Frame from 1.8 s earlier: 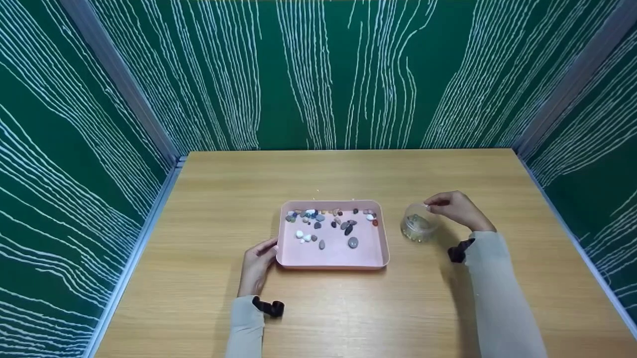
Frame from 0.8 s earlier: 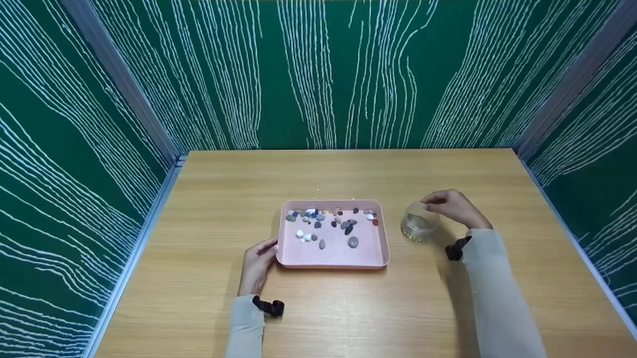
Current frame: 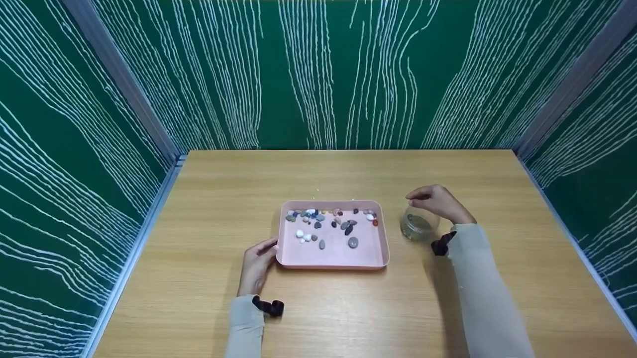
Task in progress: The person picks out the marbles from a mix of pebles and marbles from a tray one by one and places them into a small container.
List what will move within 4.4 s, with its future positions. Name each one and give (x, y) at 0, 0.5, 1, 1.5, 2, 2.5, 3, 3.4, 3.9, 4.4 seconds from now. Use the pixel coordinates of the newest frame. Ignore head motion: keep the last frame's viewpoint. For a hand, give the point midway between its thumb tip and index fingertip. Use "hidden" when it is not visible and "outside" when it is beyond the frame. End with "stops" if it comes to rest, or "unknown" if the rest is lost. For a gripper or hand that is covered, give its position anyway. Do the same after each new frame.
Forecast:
right hand: (421, 199) (407, 196) (387, 199) (365, 201) (342, 206) (332, 209) (327, 213) (326, 215) stops

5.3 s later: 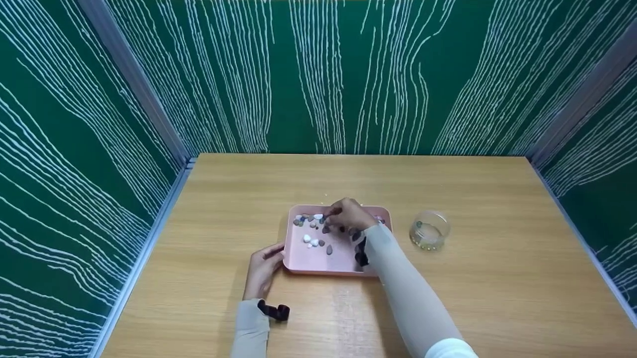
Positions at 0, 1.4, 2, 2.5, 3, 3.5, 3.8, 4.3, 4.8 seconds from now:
dark blue marble: (327, 221) (363, 208) (386, 207) (405, 207) (420, 210) (430, 212) (435, 213) stops
right hand: (339, 218) (376, 205) (399, 205) (418, 206) (434, 207) (444, 210) (447, 210) stops

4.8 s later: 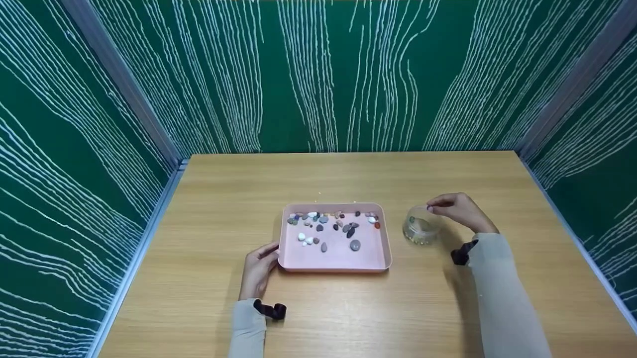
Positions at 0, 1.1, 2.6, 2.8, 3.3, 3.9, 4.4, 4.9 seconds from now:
right hand: (441, 205) (436, 201) (360, 204) (351, 209) (339, 213) (329, 215) (326, 214) (326, 219)

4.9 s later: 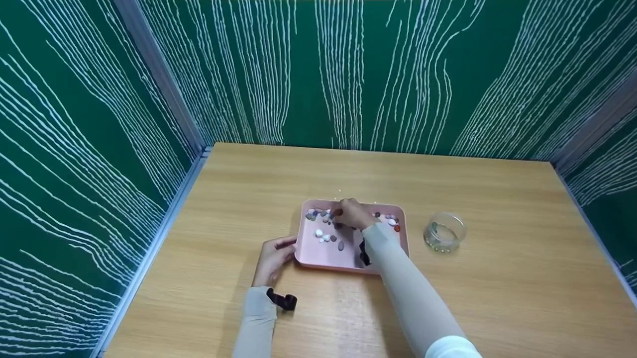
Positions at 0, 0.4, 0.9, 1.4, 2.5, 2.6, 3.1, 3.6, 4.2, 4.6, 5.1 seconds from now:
pale green marble: hidden hidden hidden (341, 216) (391, 204) (397, 203) (425, 209) (445, 217) (455, 222) stops
right hand: (345, 217) (344, 219) (346, 218) (355, 211) (403, 202) (410, 202) (436, 206) (458, 215) (467, 220) stops

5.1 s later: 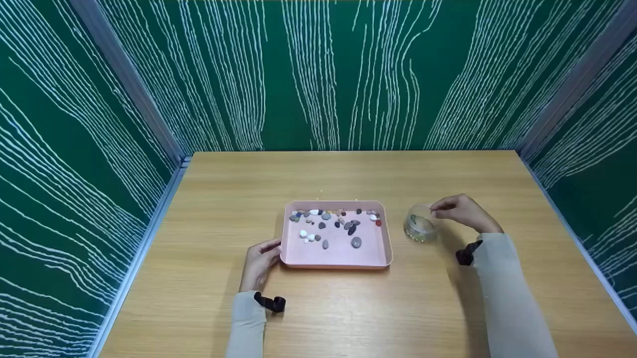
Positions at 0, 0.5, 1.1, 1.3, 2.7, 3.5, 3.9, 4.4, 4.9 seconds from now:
right hand: (444, 209) (445, 209) (436, 202) (430, 200) (368, 196) (334, 204) (321, 208) (314, 214) (311, 217)

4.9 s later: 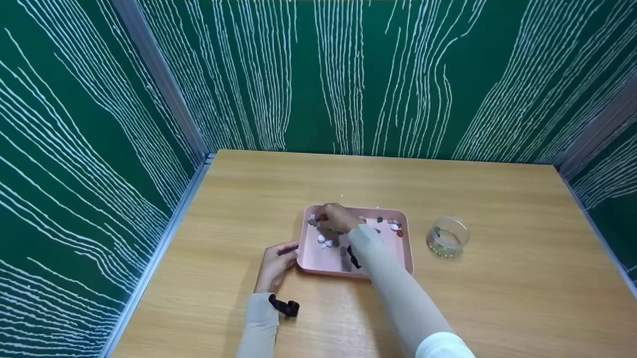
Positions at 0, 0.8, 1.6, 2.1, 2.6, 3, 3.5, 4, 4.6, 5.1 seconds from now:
blue glass marble: hidden hidden (326, 220) (341, 216) (363, 208) (388, 204) (427, 205) (450, 217) (454, 222) (451, 235)
right hand: (330, 222) (332, 223) (341, 219) (356, 214) (376, 208) (403, 204) (440, 205) (463, 216) (467, 221) (467, 221)

